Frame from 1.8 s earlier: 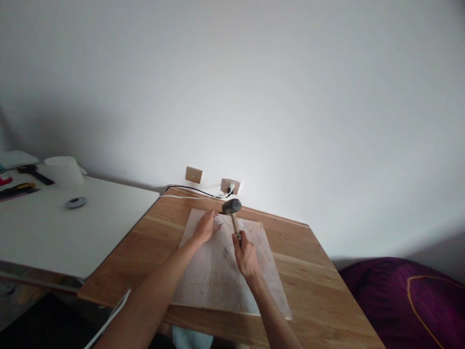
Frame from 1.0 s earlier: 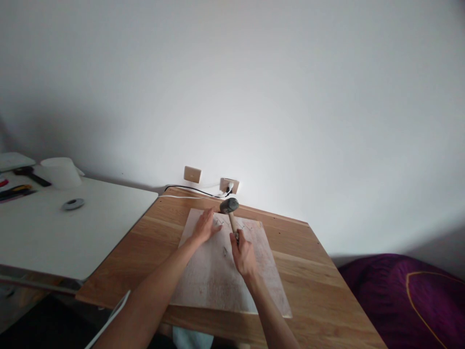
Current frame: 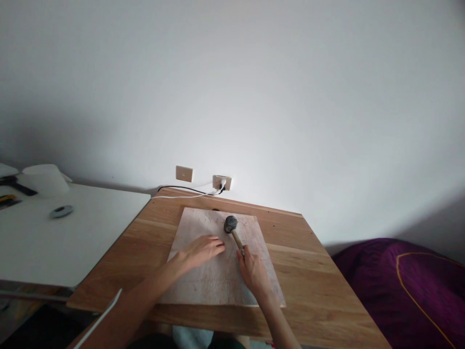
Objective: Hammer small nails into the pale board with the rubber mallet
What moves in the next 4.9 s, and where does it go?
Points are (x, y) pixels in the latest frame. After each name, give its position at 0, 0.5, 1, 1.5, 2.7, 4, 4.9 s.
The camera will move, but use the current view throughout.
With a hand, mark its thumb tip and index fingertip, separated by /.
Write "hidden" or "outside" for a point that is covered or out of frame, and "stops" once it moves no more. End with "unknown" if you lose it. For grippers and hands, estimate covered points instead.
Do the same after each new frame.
rubber mallet: (238, 240) (236, 241) (236, 241) (236, 240) (218, 223) (222, 229) (236, 242)
small nail: (222, 247) (204, 214) (205, 217) (206, 218) (206, 220) (206, 219) hidden
left hand: (217, 250)/(222, 254) (203, 217)/(208, 214) (203, 220)/(207, 218) (205, 219)/(208, 219) (206, 222)/(206, 212) (203, 220)/(208, 214) (209, 240)/(220, 242)
right hand: (239, 253)/(240, 253) (239, 253)/(240, 251) (239, 253)/(239, 253) (240, 254)/(239, 253) (218, 232)/(218, 233) (222, 237)/(221, 237) (238, 253)/(236, 253)

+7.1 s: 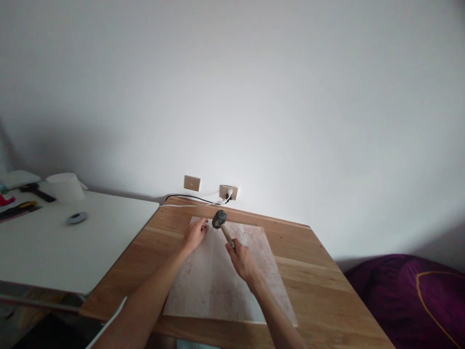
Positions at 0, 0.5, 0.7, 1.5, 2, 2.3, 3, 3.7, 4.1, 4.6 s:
rubber mallet: (227, 236) (224, 235) (231, 244) (229, 239) (220, 235) (232, 239) (242, 254) (323, 281) stops
pale wooden board: (225, 269) (225, 269) (225, 269) (225, 269) (225, 269) (225, 269) (225, 269) (227, 266) (251, 271) (299, 271)
small nail: (207, 227) (207, 227) (207, 227) (207, 225) (206, 227) (206, 227) (239, 229) (275, 232) stops
left hand: (206, 228)/(210, 223) (207, 228)/(208, 219) (206, 228)/(208, 219) (207, 227)/(209, 218) (208, 229)/(207, 216) (206, 228)/(208, 216) (208, 227)/(205, 212) (184, 248)/(182, 238) (211, 260)/(209, 250) unknown
right hand: (228, 244)/(227, 249) (225, 244)/(224, 246) (232, 254)/(230, 256) (231, 248)/(229, 251) (220, 242)/(219, 244) (233, 247)/(231, 250) (239, 252)/(236, 264) (268, 302)/(267, 284) (298, 316)/(294, 297) (363, 332)/(350, 318)

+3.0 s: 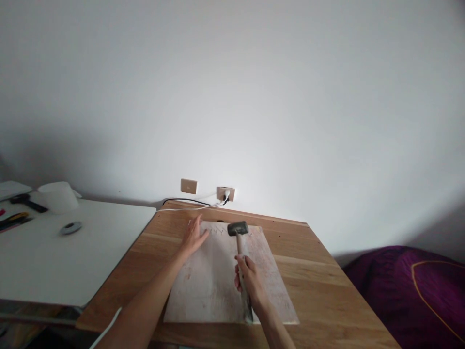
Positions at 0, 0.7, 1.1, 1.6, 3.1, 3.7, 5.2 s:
rubber mallet: (241, 255) (254, 262) stops
pale wooden board: (227, 270) (226, 268) (250, 272) (299, 269) (303, 270) (270, 259) (244, 257)
left hand: (206, 230)/(202, 215) (182, 253)/(180, 243) (209, 264)/(208, 254) unknown
right hand: (237, 253)/(235, 266) (268, 303)/(267, 284) (299, 314)/(294, 295) (362, 325)/(349, 312) (353, 294)/(357, 290) (319, 286)/(320, 272) (296, 256)/(292, 256)

